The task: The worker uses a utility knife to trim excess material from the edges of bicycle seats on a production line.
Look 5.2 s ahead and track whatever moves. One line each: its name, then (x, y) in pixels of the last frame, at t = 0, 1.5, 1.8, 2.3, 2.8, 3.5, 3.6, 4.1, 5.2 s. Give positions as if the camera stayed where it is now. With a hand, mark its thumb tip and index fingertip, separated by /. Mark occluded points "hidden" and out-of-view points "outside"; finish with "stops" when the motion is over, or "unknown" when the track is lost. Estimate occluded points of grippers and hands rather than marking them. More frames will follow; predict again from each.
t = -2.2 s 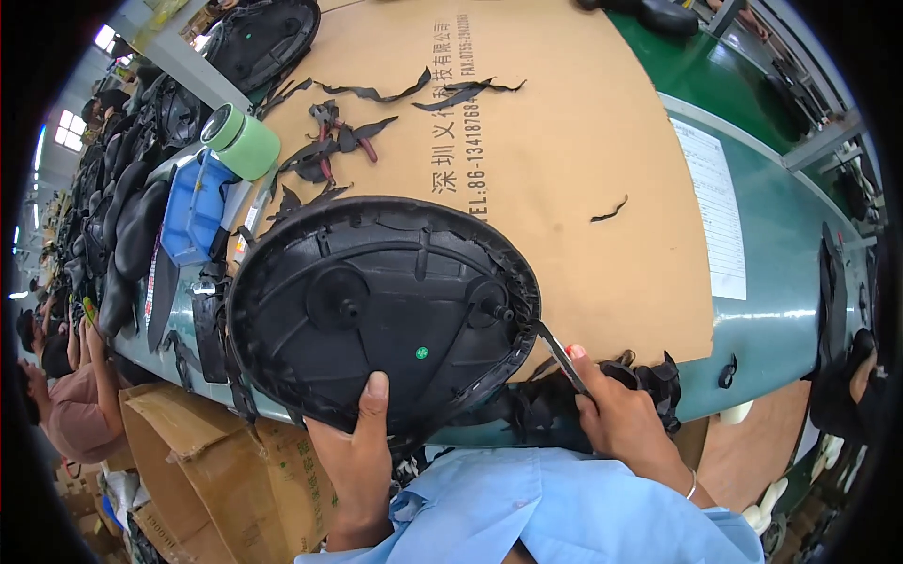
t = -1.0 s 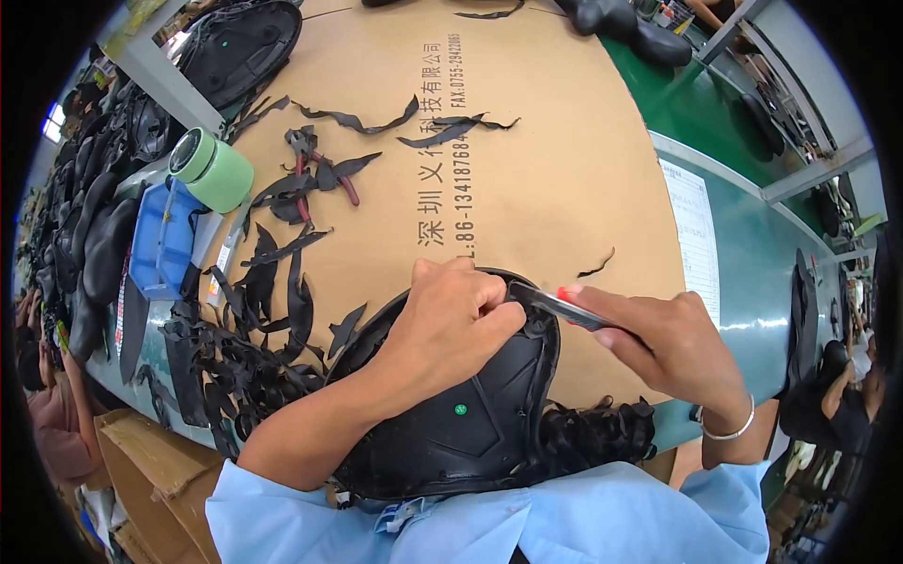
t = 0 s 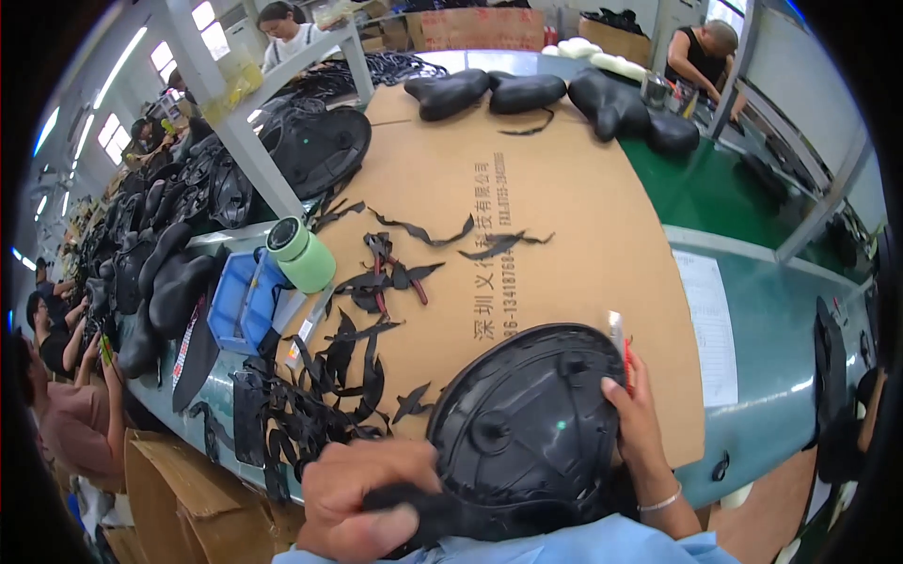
red utility knife: (622, 352) (607, 140) (629, 142) (650, 294) (629, 353) (591, 393) (588, 394) (605, 400) (596, 437)
black bicycle seat: (529, 420) (389, 140) stops
black bicycle seat: (607, 103) (607, 103) (605, 93) (617, 189) (492, 400) (481, 419) stops
left hand: (436, 459)/(429, 440) (484, 253)/(481, 253) (483, 250)/(480, 249) (571, 281)/(558, 230) (443, 320)/(448, 334) (554, 405)/(533, 417) (554, 403)/(536, 414) (550, 412)/(537, 433) (515, 408)/(507, 436)
right hand: (602, 386)/(618, 344) (604, 132)/(611, 132) (609, 133)/(618, 131) (633, 296)/(627, 271) (624, 370)/(622, 348) (589, 420)/(589, 392) (585, 423)/(586, 394) (625, 424)/(608, 383) (623, 478)/(607, 424)

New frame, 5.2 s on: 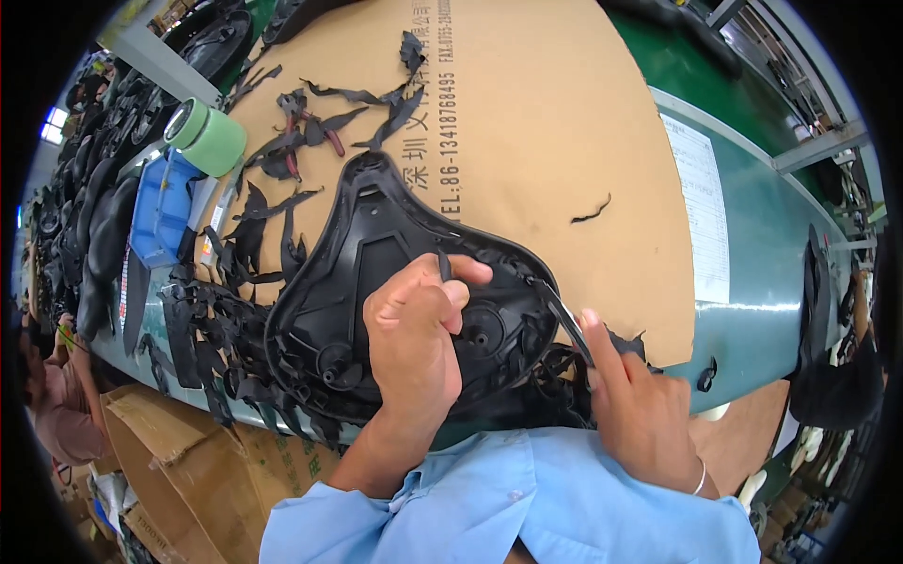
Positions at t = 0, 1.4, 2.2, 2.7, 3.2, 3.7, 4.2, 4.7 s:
red utility knife: (571, 327) (544, 242) (538, 234) (553, 312) (543, 269) (599, 301) (553, 174) (567, 272)
black bicycle seat: (399, 299) (378, 259) (418, 298) (402, 280) (383, 262) (374, 325) (432, 384) (425, 352)
narrow black trimmed strip: (444, 265) (340, 108) (284, 145) (258, 165) hidden hidden hidden hidden
left hand: (455, 284)/(446, 326) (331, 67)/(345, 97) (468, 185)/(459, 181) (254, 109)/(289, 112) (339, 292)/(319, 244) (362, 388)/(309, 353) (491, 322)/(470, 301) (508, 283)/(475, 299)
right hand: (604, 385)/(588, 312) (565, 292)/(535, 213) (574, 269)/(543, 207) (585, 349)/(576, 283) (558, 300)/(543, 241) (585, 348)/(600, 280) (541, 220)/(543, 162) (615, 304)/(586, 241)

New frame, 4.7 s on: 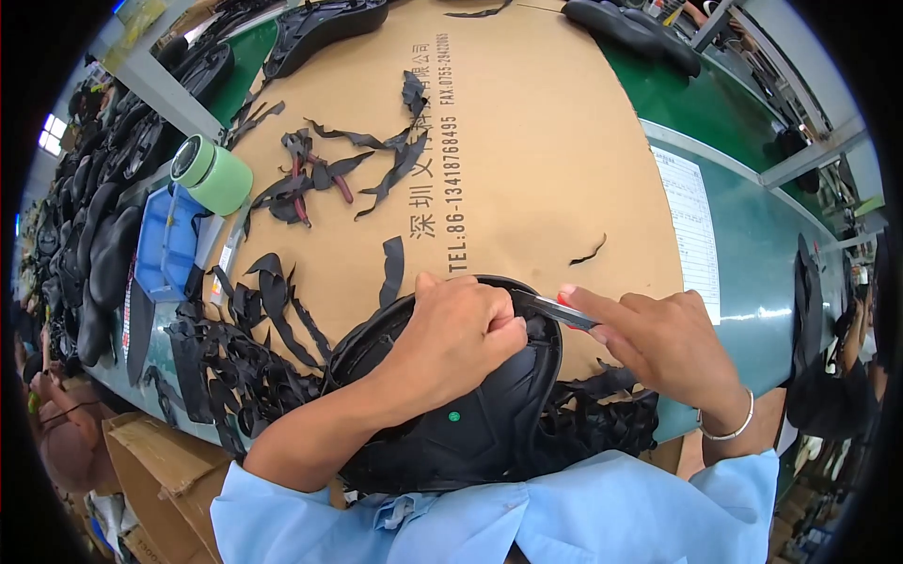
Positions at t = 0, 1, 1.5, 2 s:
red utility knife: (567, 313) (582, 274) (720, 194) (650, 148)
black bicycle seat: (444, 395) (446, 389) (466, 110) (212, 37)
left hand: (514, 325)/(484, 341) (136, 319)/(144, 310) (368, 103)/(391, 121) (462, 159)/(448, 166)
right hand: (611, 338)/(584, 284) (558, 319)/(580, 252) (696, 201)/(710, 174) (639, 155)/(647, 137)

